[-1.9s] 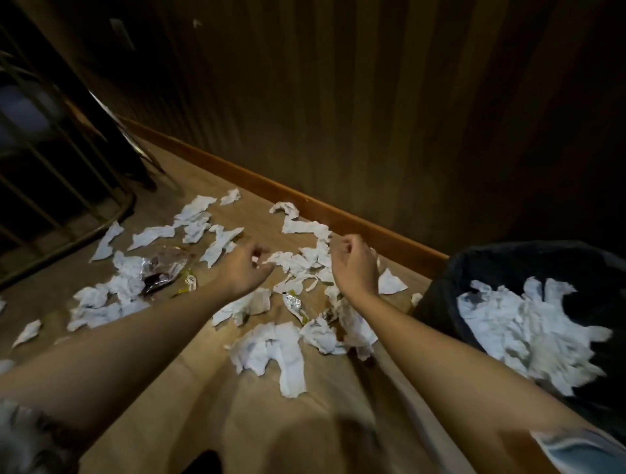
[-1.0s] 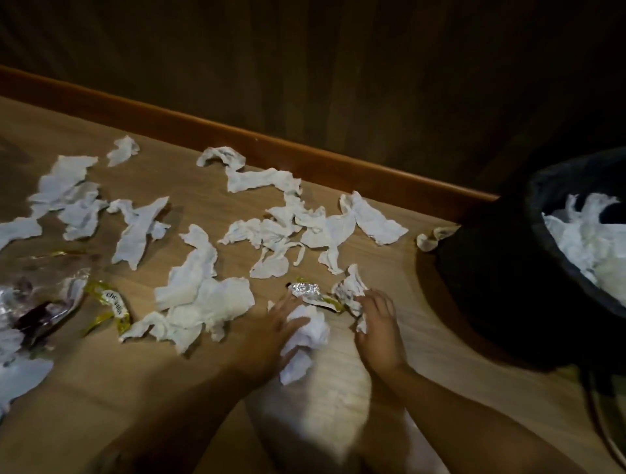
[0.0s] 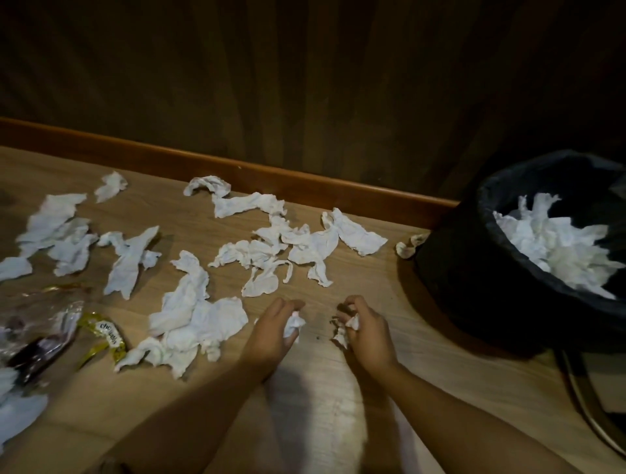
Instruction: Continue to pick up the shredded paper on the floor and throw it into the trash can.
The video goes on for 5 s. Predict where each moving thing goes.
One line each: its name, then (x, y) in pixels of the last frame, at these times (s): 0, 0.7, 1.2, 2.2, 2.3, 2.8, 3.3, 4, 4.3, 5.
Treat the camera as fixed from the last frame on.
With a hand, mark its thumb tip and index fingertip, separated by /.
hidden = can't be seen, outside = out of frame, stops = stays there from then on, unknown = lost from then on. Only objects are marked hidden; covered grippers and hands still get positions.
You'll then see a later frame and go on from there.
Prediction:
large torn white tissue: (293, 324) (421, 145) outside hidden hidden hidden hidden hidden hidden hidden
bunch of tissue scraps with foil: (346, 327) (527, 128) outside hidden hidden hidden hidden hidden hidden hidden
bunch of white tissue shreds: (254, 256) (254, 256) (254, 256) (254, 256) (254, 256) (254, 256) (274, 256) (268, 279) (250, 267) (310, 176)
bunch of white tissue pieces: (340, 235) (340, 235) (340, 235) (340, 235) (340, 235) (340, 235) (322, 243) (314, 275) (330, 281) (376, 187)
left hand: (299, 327)/(305, 308) (405, 175)/(401, 140) (619, 181)/(595, 174) (300, 225)/(293, 226) (294, 243)/(279, 242) (290, 258)/(257, 242) (280, 263)/(271, 254) (275, 285)/(264, 282) (254, 263)/(254, 252) (327, 161)/(326, 149)
right hand: (344, 323)/(341, 312) (454, 140)/(474, 134) outside (366, 223)/(371, 215) (362, 240)/(371, 230) (366, 239)/(395, 231) (321, 255)/(333, 235) (322, 286)/(324, 277) (336, 278)/(328, 279) (368, 171)/(376, 176)

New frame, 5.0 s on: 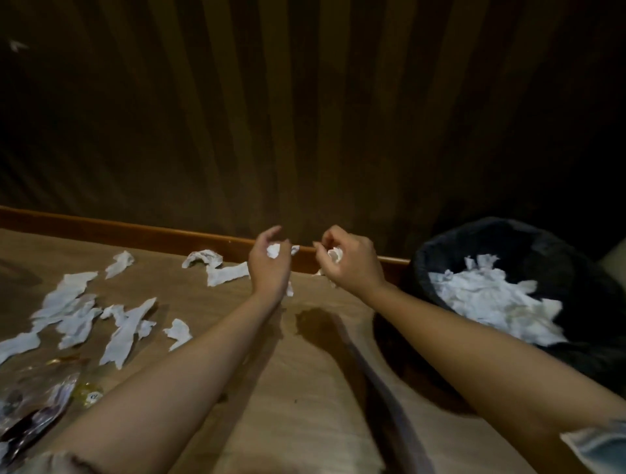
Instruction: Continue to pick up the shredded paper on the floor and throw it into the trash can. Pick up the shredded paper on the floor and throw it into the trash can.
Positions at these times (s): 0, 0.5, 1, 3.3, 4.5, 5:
bunch of white tissue shreds: (275, 251) (481, 227) hidden hidden hidden hidden
bunch of white tissue pieces: (335, 255) (528, 235) hidden hidden hidden hidden
large crumpled white tissue: (178, 333) (178, 333) (178, 333) (161, 400) outside (66, 375)
crumpled white tissue: outside outside outside outside outside (72, 385)
left hand: (286, 239)/(286, 229) (448, 209)/(463, 208) (489, 245)/(491, 238) outside outside (52, 389)/(35, 386)
right hand: (316, 246)/(323, 250) (514, 210)/(517, 234) (528, 242)/(527, 253) (161, 409)/(173, 382) outside/(115, 471) (50, 383)/(89, 370)

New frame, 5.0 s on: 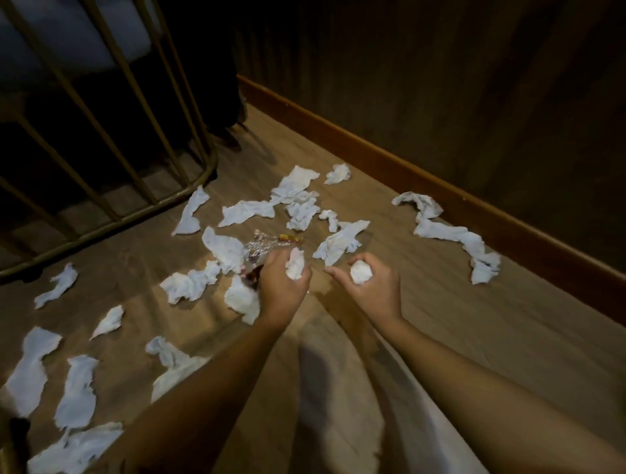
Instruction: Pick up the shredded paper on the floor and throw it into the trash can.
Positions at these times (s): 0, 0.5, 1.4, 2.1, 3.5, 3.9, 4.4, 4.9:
large crumpled white tissue: (361, 272) outside hidden hidden hidden hidden hidden hidden
crumpled white tissue: (294, 263) (557, 176) outside hidden hidden hidden hidden hidden
long white tissue strip: (450, 233) (450, 233) (450, 233) (450, 233) (436, 229) (424, 225) (412, 213) (416, 258)
bunch of torn white tissues: (340, 240) (340, 240) (340, 240) (340, 240) (346, 228) (342, 234) (312, 211) (370, 252)
left hand: (307, 266)/(295, 255) (578, 175)/(540, 200) outside (579, 233)/(590, 203) (372, 241)/(350, 220) (356, 227)/(351, 228) (331, 220)/(317, 204) (370, 265)/(362, 261)
right hand: (328, 266)/(347, 269) outside/(622, 180) outside outside (414, 228)/(436, 229) (427, 228)/(427, 222) (409, 231)/(404, 215) (411, 261)/(410, 248)

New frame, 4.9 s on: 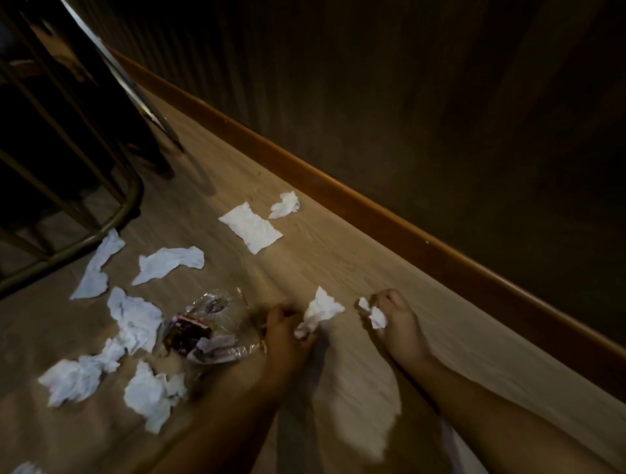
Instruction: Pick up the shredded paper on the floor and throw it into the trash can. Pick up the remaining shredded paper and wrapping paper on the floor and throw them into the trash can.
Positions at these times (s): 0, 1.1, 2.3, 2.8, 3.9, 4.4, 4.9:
long white tissue strip: (375, 315) outside hidden hidden hidden hidden hidden
bunch of torn white tissues: (319, 311) outside hidden hidden hidden hidden hidden
left hand: (318, 330)/(309, 323) outside unknown
right hand: (367, 322)/(365, 306) outside unknown

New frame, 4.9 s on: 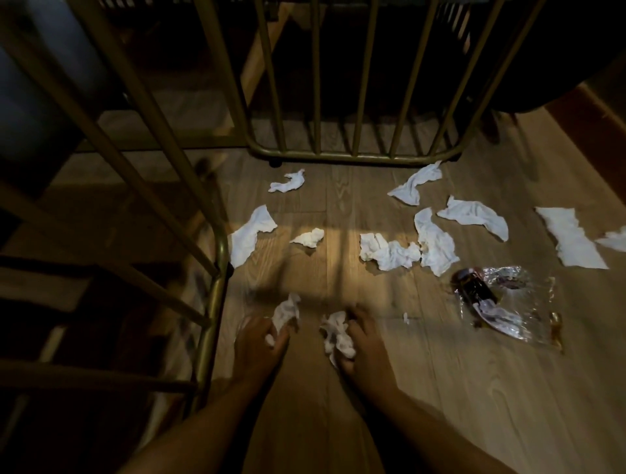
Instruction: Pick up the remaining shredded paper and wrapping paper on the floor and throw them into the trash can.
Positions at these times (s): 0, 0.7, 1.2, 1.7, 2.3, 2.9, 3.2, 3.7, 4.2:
bunch of white tissue scraps: (284, 316) (261, 239) (315, 270) (362, 293) (529, 269) hidden hidden hidden hidden
crumpled white tissue wad: (338, 337) (306, 246) (381, 300) (415, 332) outside hidden hidden hidden hidden
left hand: (286, 327)/(274, 339) (271, 240)/(269, 238) (335, 264)/(325, 266) (365, 294)/(366, 278) (530, 284)/(536, 270) unknown
right hand: (332, 346)/(333, 330) (303, 254)/(309, 250) (373, 293)/(374, 281) (411, 334)/(415, 329) (612, 303)/(604, 294) unknown

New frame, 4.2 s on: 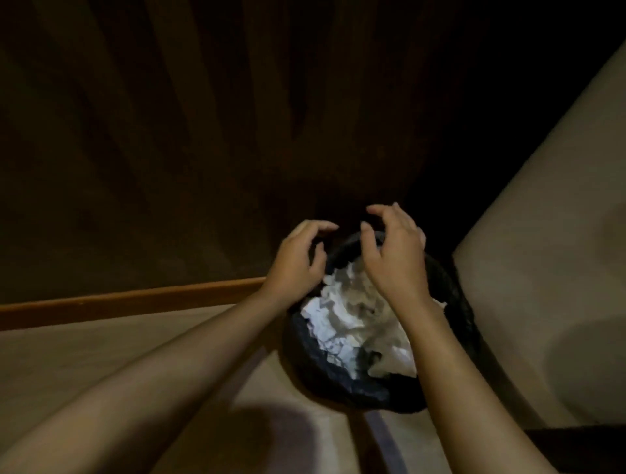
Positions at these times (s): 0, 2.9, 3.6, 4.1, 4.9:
left hand: (322, 241)/(336, 224) outside outside outside outside
right hand: (368, 221)/(370, 206) outside outside outside outside

